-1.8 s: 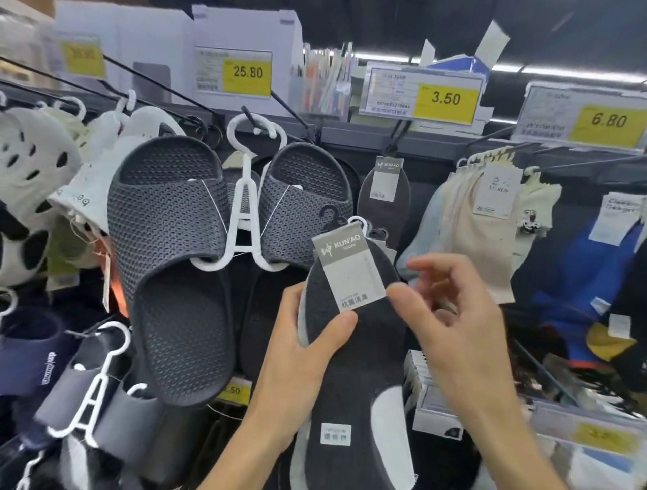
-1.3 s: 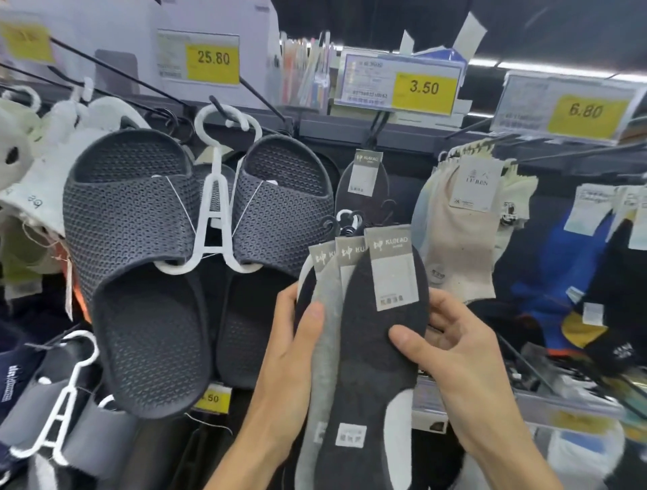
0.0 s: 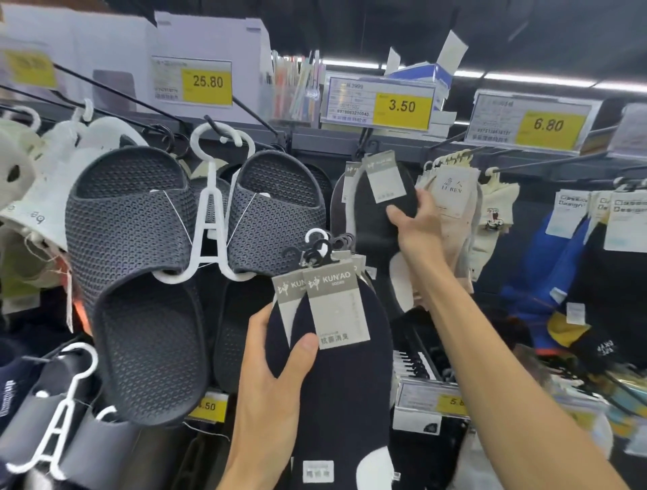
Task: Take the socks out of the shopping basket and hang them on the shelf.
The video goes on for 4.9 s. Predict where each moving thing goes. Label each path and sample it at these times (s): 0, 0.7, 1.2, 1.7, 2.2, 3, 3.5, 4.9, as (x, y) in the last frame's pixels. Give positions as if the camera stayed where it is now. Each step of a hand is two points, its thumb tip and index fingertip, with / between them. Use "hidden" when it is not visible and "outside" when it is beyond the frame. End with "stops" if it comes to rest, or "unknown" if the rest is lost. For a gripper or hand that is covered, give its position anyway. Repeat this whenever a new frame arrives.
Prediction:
charcoal socks with white heel: (381, 230) (360, 217) (360, 217) (360, 217) (360, 217) hidden hidden hidden
navy ankle socks: (342, 384) (344, 390) (378, 380) (387, 384) (395, 264) (356, 230) (363, 222) hidden
grey ankle socks: hidden hidden hidden hidden (309, 397) (310, 415) (351, 404) (368, 242)
left hand: (311, 343)/(292, 297) (313, 337)/(296, 296) (324, 310)/(351, 285) (341, 312)/(324, 278) (285, 321)/(271, 288) (286, 336)/(281, 308) (298, 328)/(303, 292) (275, 321)/(262, 300)
right hand: (390, 206)/(401, 188) (395, 214)/(392, 193) (382, 336)/(400, 302) (390, 343)/(403, 306) (403, 200)/(414, 178) (372, 211)/(397, 174) (339, 351)/(359, 298) (369, 194)/(379, 153)

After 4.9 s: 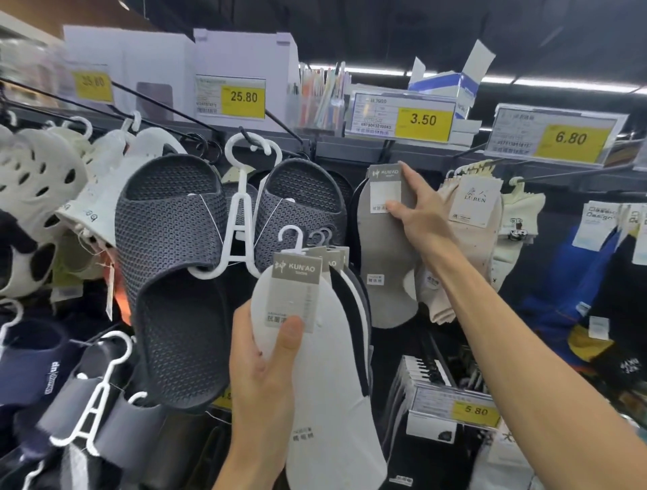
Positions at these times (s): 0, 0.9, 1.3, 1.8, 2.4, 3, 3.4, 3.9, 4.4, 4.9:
grey ankle socks: (387, 248) (379, 213) (379, 213) (379, 213) (379, 213) hidden hidden hidden hidden hidden
white socks with white hook: (323, 379) (351, 362) (350, 359) (357, 356) (401, 301) (387, 248) (380, 213) stops
white socks with grey hook: hidden hidden hidden hidden (316, 347) (337, 367) (343, 366) (365, 353) (378, 360) (410, 260)
left hand: (297, 318)/(286, 298) (303, 304)/(307, 264) (308, 296)/(299, 255) (309, 291)/(297, 253) (287, 287)/(246, 250) (311, 301)/(276, 260) (318, 298)/(287, 257) (318, 290)/(312, 264) (330, 287)/(336, 257) (313, 288)/(308, 263)
right hand: (389, 201)/(401, 161) (355, 318)/(362, 279) (364, 311)/(367, 274) (365, 310)/(367, 263) (427, 249)/(436, 208) (394, 212)/(400, 172) (348, 294)/(349, 268) (375, 290)/(378, 262) (379, 295)/(384, 260) (416, 197)/(422, 162)

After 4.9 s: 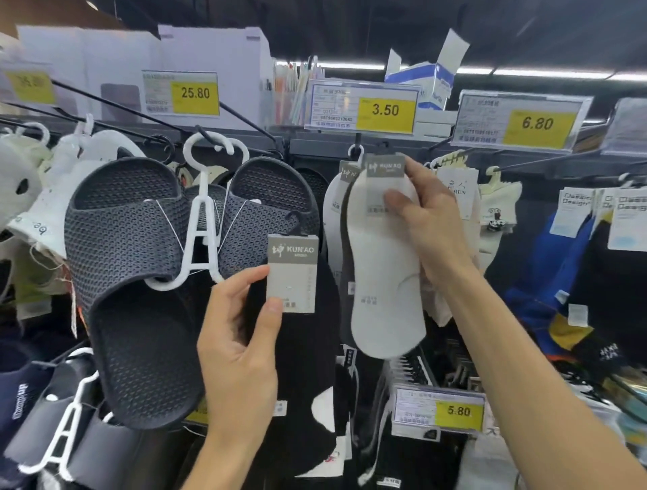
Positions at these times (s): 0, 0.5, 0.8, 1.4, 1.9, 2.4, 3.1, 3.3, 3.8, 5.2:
white socks with grey hook: (384, 258) (364, 241) (349, 209) (349, 209) hidden hidden hidden hidden hidden hidden
black ankle socks: (301, 354) (315, 367) (317, 357) (356, 248) (348, 254) stops
left hand: (278, 295)/(268, 268) (300, 300)/(298, 274) (297, 288)/(296, 264) (322, 332)/(329, 302) (381, 366)/(387, 340) (378, 315)/(353, 264) outside outside unknown
right hand: (387, 192)/(392, 155) (376, 200)/(385, 162) (322, 286)/(321, 241) (370, 186)/(374, 152) (398, 256)/(400, 217) (370, 220)/(375, 155) outside unknown

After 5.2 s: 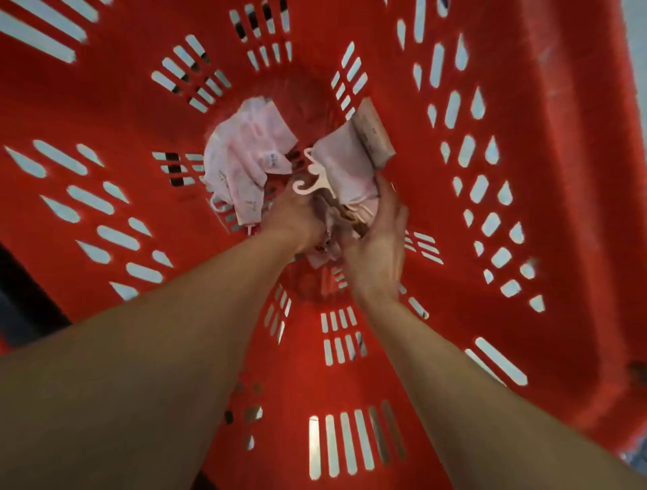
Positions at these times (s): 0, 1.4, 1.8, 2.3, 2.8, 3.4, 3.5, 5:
bunch of pastel socks on hangers: (346, 187) (437, 169) hidden hidden hidden hidden hidden hidden
left hand: (320, 222)/(319, 216) outside/(317, 65) unknown
right hand: (337, 217)/(382, 170) (504, 447)/(423, 227) unknown

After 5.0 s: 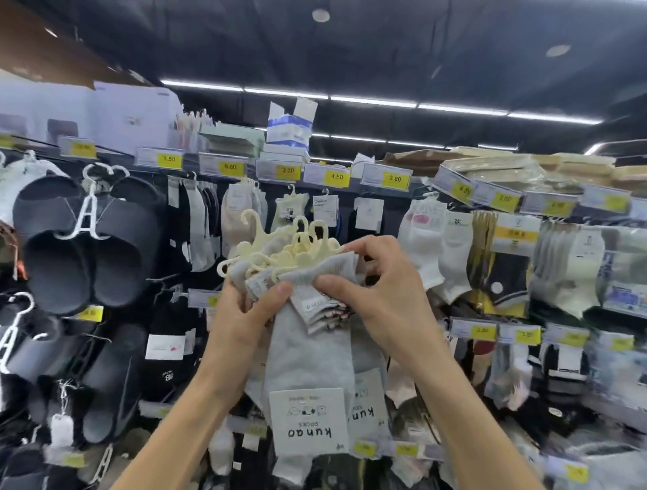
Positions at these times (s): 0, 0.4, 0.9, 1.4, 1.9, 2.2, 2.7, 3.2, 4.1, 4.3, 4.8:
light grey cartoon socks: (311, 354) (258, 282) (222, 250) (228, 251) (227, 244) (229, 244) (231, 248) (251, 239) (270, 212) (254, 207) (254, 207)
light blue Mickey socks: hidden hidden hidden hidden hidden hidden hidden (237, 249) (247, 265) (248, 264) (252, 268)
bunch of pastel socks on hangers: (278, 278) (246, 243) (222, 225) (226, 225) (226, 222) (222, 224) (230, 228) (211, 234) (219, 237) (218, 237) (224, 242)
left hand: (289, 282)/(279, 247) (249, 244)/(256, 228) (230, 223)/(234, 212) (235, 227)/(234, 211) (242, 227)/(234, 199) (230, 221)/(236, 209) (246, 235)/(256, 224) (225, 232)/(219, 221) (234, 239)/(231, 226) (234, 240)/(231, 226) (232, 230)/(238, 219)
right hand: (314, 281)/(336, 262) (281, 249)/(291, 238) (256, 222)/(260, 218) (258, 229)/(262, 219) (253, 218)/(255, 219) (263, 215)/(265, 219) (257, 221)/(257, 223) (285, 211)/(284, 213) (289, 189)/(287, 196) (278, 191)/(281, 182) (245, 239)/(242, 226)

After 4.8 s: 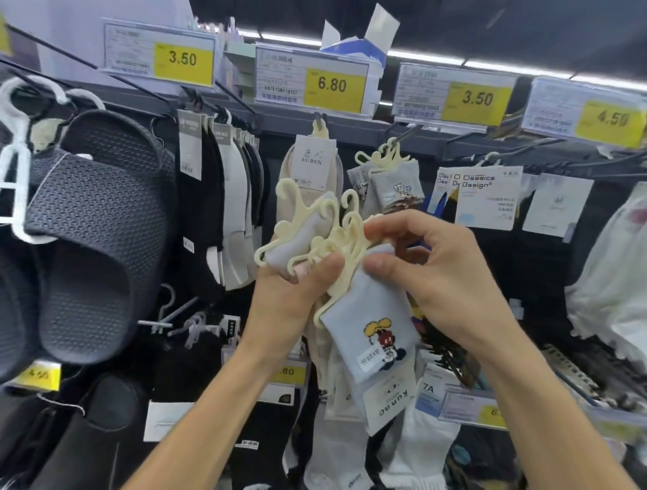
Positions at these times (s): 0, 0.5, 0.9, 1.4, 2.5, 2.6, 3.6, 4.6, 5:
light blue Mickey socks: (372, 328) (392, 325) (392, 327) (403, 328) (392, 194) (389, 194) (410, 180) stops
bunch of pastel socks on hangers: (313, 268) (321, 270) (316, 263) (326, 264) (318, 278) (317, 280) (328, 285) (345, 293) (347, 303)
left hand: (340, 243)/(341, 212) (340, 244)/(344, 203) (348, 242)/(336, 200) (356, 240)/(353, 199) (313, 239)/(308, 202) (314, 241)/(308, 201) (322, 248)/(318, 209) (319, 225)/(345, 225) (323, 225)/(358, 223)
right hand: (358, 261)/(359, 231) (372, 246)/(368, 214) (346, 256)/(363, 218) (362, 247)/(367, 239) (413, 138)/(412, 158) (411, 138)/(405, 152) (361, 181)/(358, 147) (365, 242)/(369, 218) (361, 248)/(364, 213)

